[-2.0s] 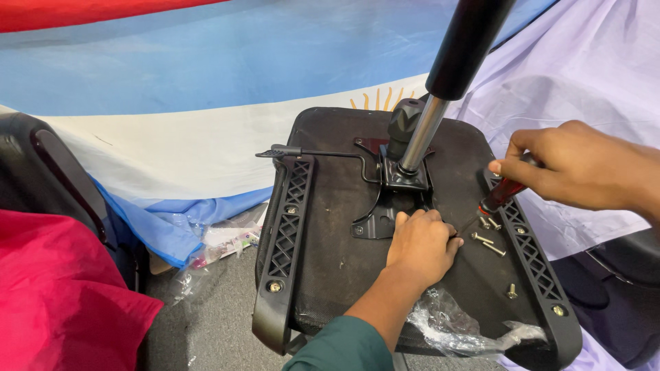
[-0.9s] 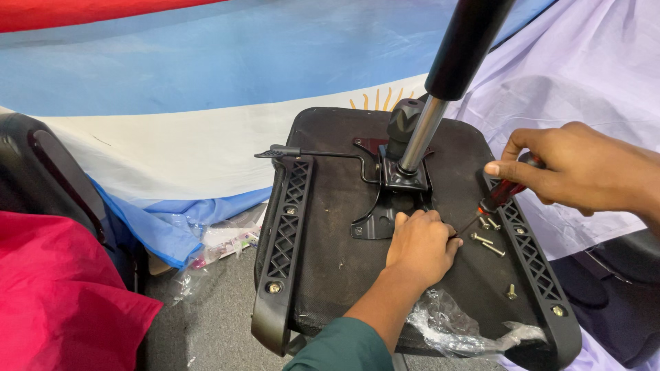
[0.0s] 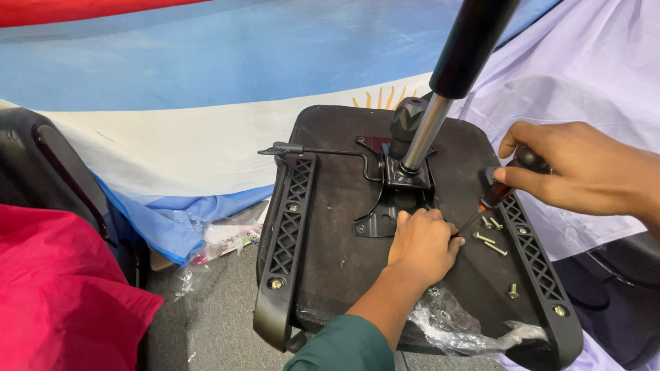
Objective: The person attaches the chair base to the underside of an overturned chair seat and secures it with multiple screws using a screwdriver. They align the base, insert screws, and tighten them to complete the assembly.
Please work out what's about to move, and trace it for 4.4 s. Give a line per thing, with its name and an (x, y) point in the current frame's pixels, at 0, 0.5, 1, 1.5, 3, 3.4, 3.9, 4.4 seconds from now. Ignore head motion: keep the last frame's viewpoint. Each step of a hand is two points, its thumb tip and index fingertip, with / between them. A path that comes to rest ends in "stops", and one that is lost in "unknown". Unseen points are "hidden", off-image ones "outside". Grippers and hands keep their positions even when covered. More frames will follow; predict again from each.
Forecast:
right hand: (502, 173)/(515, 163) (496, 184)/(520, 166) (496, 179)/(518, 170) (490, 176)/(511, 160) (499, 173)/(523, 174) (498, 173)/(518, 165) (498, 176)/(521, 165) (505, 173)/(529, 165)

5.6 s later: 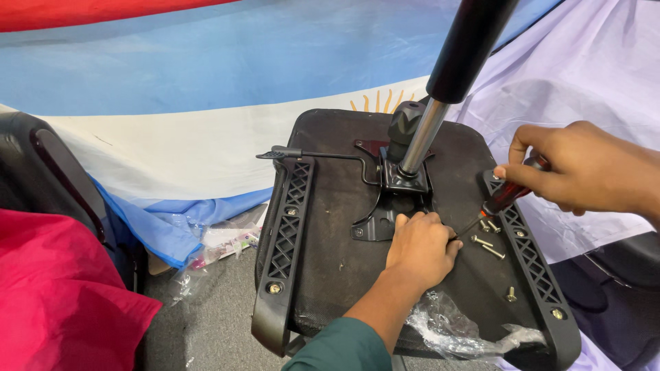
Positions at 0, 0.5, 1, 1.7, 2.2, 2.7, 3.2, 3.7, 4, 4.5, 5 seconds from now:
right hand: (501, 174)/(521, 168) (498, 178)/(521, 179) (491, 178)/(513, 170) (498, 178)/(512, 173) (499, 175)/(527, 177) (509, 178)/(531, 174) (496, 177)/(514, 162) (503, 170)/(531, 175) (505, 167)/(533, 175) (499, 174)/(524, 175) (498, 176)/(512, 160)

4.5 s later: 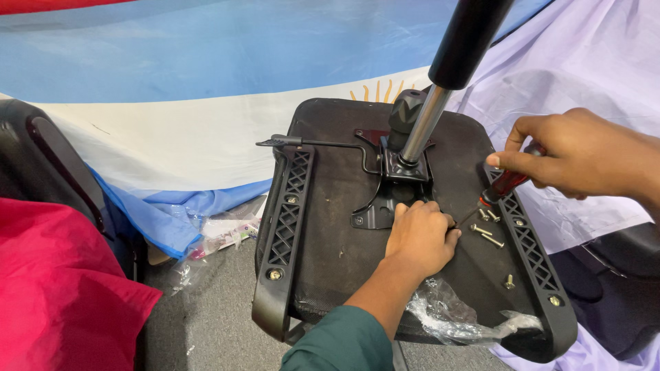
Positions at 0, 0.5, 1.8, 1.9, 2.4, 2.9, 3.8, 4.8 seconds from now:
right hand: (500, 164)/(524, 165) (498, 166)/(513, 151) (506, 167)/(532, 169) (483, 169)/(500, 153) (506, 172)/(528, 169) (500, 168)/(517, 162) (500, 167)/(517, 165) (502, 163)/(518, 159)

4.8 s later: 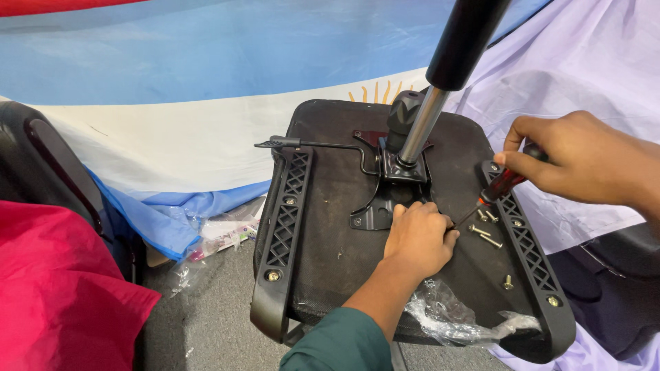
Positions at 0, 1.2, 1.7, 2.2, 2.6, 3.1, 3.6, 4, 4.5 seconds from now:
red and black screwdriver: (498, 187) (502, 190) (502, 193) (494, 188) (496, 191) (494, 191) (491, 185) (505, 164) (497, 151)
left hand: (455, 234)/(450, 233) (461, 230)/(452, 228) (459, 234)/(454, 232) (453, 235)/(453, 228) (455, 235)/(454, 229) (455, 235)/(455, 228) (466, 235)/(457, 213) (554, 161)/(507, 121) (542, 136)/(512, 136)
right hand: (499, 163)/(516, 159) (537, 147)/(532, 136) (542, 116)/(531, 145) (494, 153)/(514, 161) (509, 179)/(523, 176) (491, 167)/(519, 169) (490, 166)/(516, 173) (484, 187)/(488, 181) (452, 239)/(465, 236)

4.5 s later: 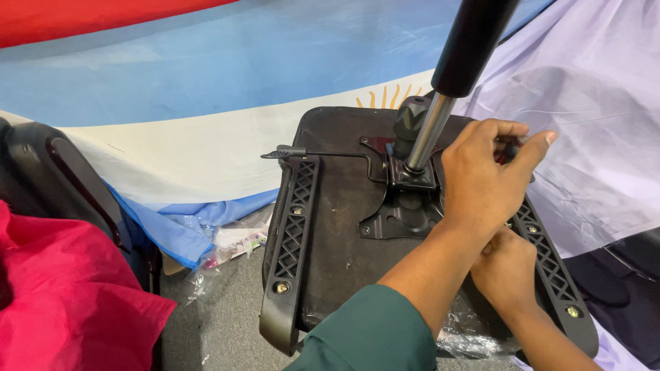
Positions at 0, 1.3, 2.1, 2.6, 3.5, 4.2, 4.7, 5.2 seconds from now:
red and black screwdriver: (506, 153) (515, 167) (497, 154) (486, 162) (487, 156) (507, 177) (532, 165) (493, 152)
left hand: (551, 137)/(520, 137) (553, 152)/(525, 173) (541, 121)/(525, 171) (538, 144)/(518, 158) (484, 114)/(488, 149) (553, 153)/(512, 177) (528, 140)/(532, 169) (536, 125)/(508, 161)
right hand: (464, 244)/(477, 241) (454, 250)/(456, 241) (460, 237)/(472, 235) (460, 243)/(475, 242) (456, 241)/(469, 244) (454, 243)/(463, 237) (462, 245)/(472, 241) (458, 245)/(467, 235)

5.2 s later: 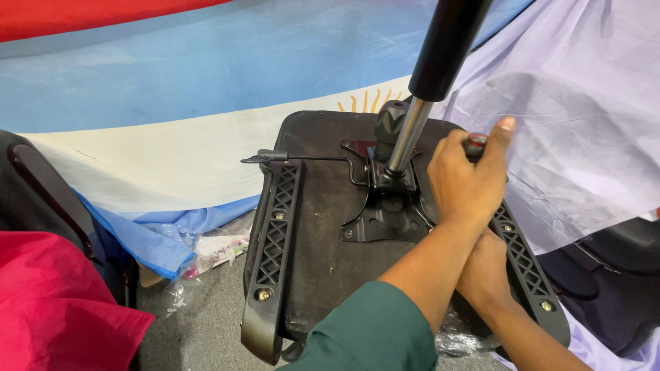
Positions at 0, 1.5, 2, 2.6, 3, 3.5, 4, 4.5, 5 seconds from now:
red and black screwdriver: (473, 150) (527, 171) (481, 144) (534, 178) (501, 162) (501, 165) (503, 167) (518, 161) (496, 162)
left hand: (513, 124)/(487, 159) (540, 127)/(540, 175) (515, 128)/(506, 165) (557, 145)/(547, 164) (560, 152)/(533, 167) (547, 150)/(513, 169) (547, 154)/(512, 168) (516, 124)/(528, 155) (542, 147)/(526, 158)

